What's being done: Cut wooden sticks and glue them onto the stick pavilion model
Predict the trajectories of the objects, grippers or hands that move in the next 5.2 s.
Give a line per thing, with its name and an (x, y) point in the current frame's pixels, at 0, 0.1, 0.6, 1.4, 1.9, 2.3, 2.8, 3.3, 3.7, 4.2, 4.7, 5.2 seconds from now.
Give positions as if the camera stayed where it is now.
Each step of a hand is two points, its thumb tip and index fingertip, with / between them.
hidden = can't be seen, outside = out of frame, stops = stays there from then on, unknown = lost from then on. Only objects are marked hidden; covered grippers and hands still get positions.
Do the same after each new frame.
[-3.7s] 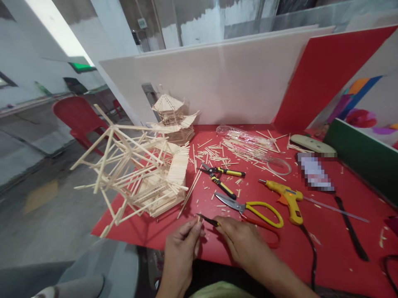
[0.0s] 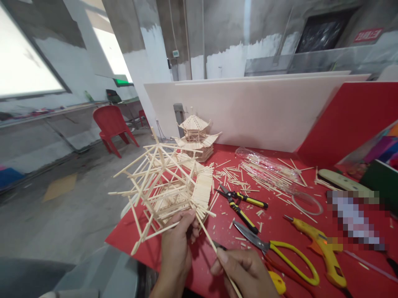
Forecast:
yellow utility knife: (276, 282) (276, 282) (276, 282) (276, 282) (276, 282) (276, 282) (276, 282) (238, 259) (254, 268) stops
black and yellow cutting pliers: (241, 204) (241, 204) (241, 204) (241, 204) (241, 204) (241, 204) (241, 204) (241, 204) (241, 204) (236, 196) (285, 237) (263, 251)
long wooden stick: (216, 251) (218, 253) (218, 254) (220, 255) (220, 255) (219, 256) (265, 297) (241, 278) (231, 209) (227, 202) (238, 196) (258, 197)
left hand: (196, 210)/(195, 220) (196, 210)/(195, 220) (196, 211)/(194, 219) (197, 210)/(196, 218) (197, 210)/(197, 217) (197, 210)/(197, 217) (216, 276)/(224, 264) (238, 278)/(253, 290) (223, 234)/(219, 236) (222, 223)/(216, 224) (232, 220)/(227, 221) (240, 226)/(240, 234)

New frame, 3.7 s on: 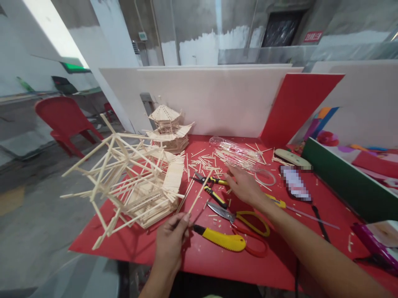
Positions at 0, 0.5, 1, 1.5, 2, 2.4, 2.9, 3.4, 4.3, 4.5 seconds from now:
black and yellow cutting pliers: (210, 185) (207, 182) (240, 207) (226, 223) (227, 223) (232, 222) (233, 222) (234, 224) (230, 225) (230, 225)
long wooden stick: (200, 193) (196, 188) (206, 181) (221, 178) (234, 187) (239, 184) (239, 185) (228, 182) (227, 185) (231, 187)
left hand: (192, 216)/(190, 219) (191, 207)/(188, 210) (200, 202)/(198, 205) (205, 206)/(207, 213) (208, 212)/(210, 228) (216, 214)/(222, 217) (218, 211)/(214, 229) (212, 207)/(210, 222) (209, 212)/(210, 221) (209, 213)/(210, 226)
right hand: (225, 177)/(222, 172) (211, 189)/(215, 182) (251, 223)/(230, 215) (242, 251)/(225, 214) (242, 251)/(228, 215) (244, 247)/(230, 219) (247, 247)/(231, 221) (257, 258)/(225, 217) (249, 251)/(229, 218) (248, 248)/(230, 220)

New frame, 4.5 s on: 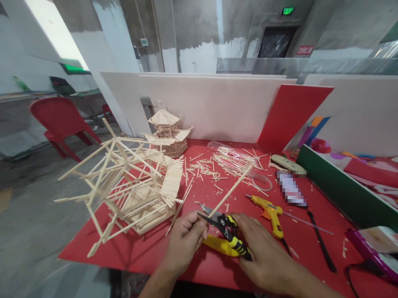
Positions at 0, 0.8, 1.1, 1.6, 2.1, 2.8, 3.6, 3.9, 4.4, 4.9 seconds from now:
yellow utility knife: (219, 245) (219, 245) (219, 245) (219, 245) (219, 245) (219, 245) (219, 245) (226, 252) (232, 255) (221, 215)
black and yellow cutting pliers: (228, 230) (228, 232) (232, 230) (230, 213) (216, 201) (204, 185) stops
scissors with yellow and red handles: (215, 214) (215, 214) (215, 214) (215, 214) (215, 214) (232, 225) (252, 239) (257, 234) (222, 217) (236, 211)
long wooden stick: (229, 192) (226, 193) (221, 190) (222, 179) (222, 179) hidden hidden hidden hidden hidden
short wooden stick piece: hidden hidden hidden (202, 209) (195, 215) (189, 222) (196, 224) (200, 223) (206, 221) (203, 213)
left hand: (207, 218)/(208, 231) (209, 222)/(209, 232) (206, 214)/(203, 230) (202, 214)/(203, 221) (195, 216)/(197, 222) (190, 225)/(190, 225) (199, 229)/(199, 230) (225, 268)/(226, 286) (216, 231)/(223, 230) (204, 217)/(209, 224)
right hand: (245, 255)/(228, 225) (248, 260)/(228, 229) (256, 264)/(227, 226) (242, 237)/(225, 231) (219, 218)/(220, 212) (250, 239)/(241, 226) (268, 256)/(262, 247) (259, 247)/(259, 240) (226, 229)/(223, 220) (229, 222)/(231, 212)

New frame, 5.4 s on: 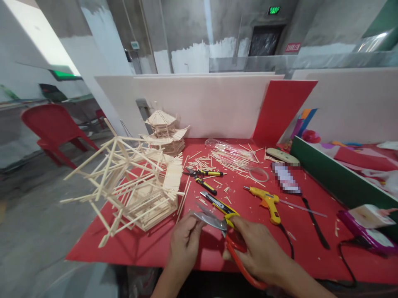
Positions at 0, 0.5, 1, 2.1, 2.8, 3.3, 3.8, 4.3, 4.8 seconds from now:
left hand: (200, 223)/(205, 234) (195, 220)/(201, 230) (198, 219)/(201, 233) (200, 219)/(204, 233) (201, 219)/(207, 225) (202, 220)/(208, 228) (202, 219)/(207, 229) (203, 220)/(208, 228) (202, 220)/(205, 233)
right hand: (227, 248)/(229, 232) (224, 250)/(228, 234) (222, 252)/(228, 241) (225, 252)/(230, 242) (231, 249)/(235, 237) (231, 252)/(235, 240) (229, 251)/(234, 241) (229, 252)/(231, 239) (230, 253)/(234, 240)

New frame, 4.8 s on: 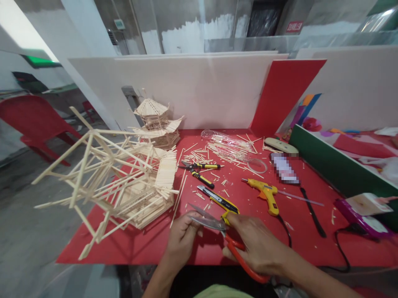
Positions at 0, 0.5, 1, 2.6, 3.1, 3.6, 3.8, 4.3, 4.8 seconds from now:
scissors with yellow and red handles: (226, 229) (226, 230) (226, 227) (215, 217) stops
yellow hot glue gun: (266, 190) (266, 190) (266, 190) (266, 190) (258, 181) (250, 171) (225, 172) (195, 176) (178, 178)
short wooden stick piece: hidden hidden (199, 217) (161, 223) (160, 210) (158, 201) (156, 200) stops
left hand: (199, 218)/(202, 231) (199, 219)/(200, 236) (198, 217)/(199, 228) (160, 219)/(165, 218) (161, 208)/(158, 208) (158, 201)/(155, 202) (158, 201)/(156, 203) (160, 197)/(160, 201) (159, 198)/(161, 199)
right hand: (228, 249)/(232, 236) (228, 249)/(234, 237) (222, 241)/(233, 238) (240, 200)/(239, 191) unknown

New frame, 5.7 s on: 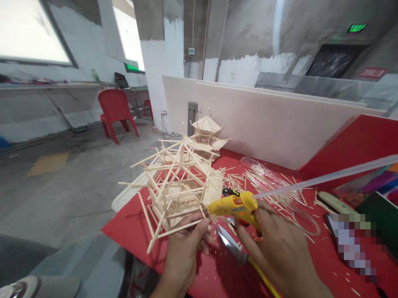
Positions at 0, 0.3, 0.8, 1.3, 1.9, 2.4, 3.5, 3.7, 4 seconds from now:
yellow hot glue gun: (238, 206) (235, 206) (236, 206) (236, 205) (234, 201) (242, 209) (248, 211) stops
left hand: (211, 220)/(208, 217) (210, 220)/(208, 217) (211, 220)/(208, 214) (210, 220)/(208, 215) (211, 220)/(209, 216) (210, 218)/(207, 214) (212, 216)/(209, 218) (207, 213)/(207, 222) (208, 213)/(208, 221)
right hand: (243, 219)/(248, 215) (243, 217)/(248, 213) (244, 217)/(249, 217) (245, 216)/(248, 212) (244, 211)/(247, 213) (251, 220)/(254, 222) (256, 224)/(260, 231) (258, 224)/(261, 230) (255, 225)/(261, 232)

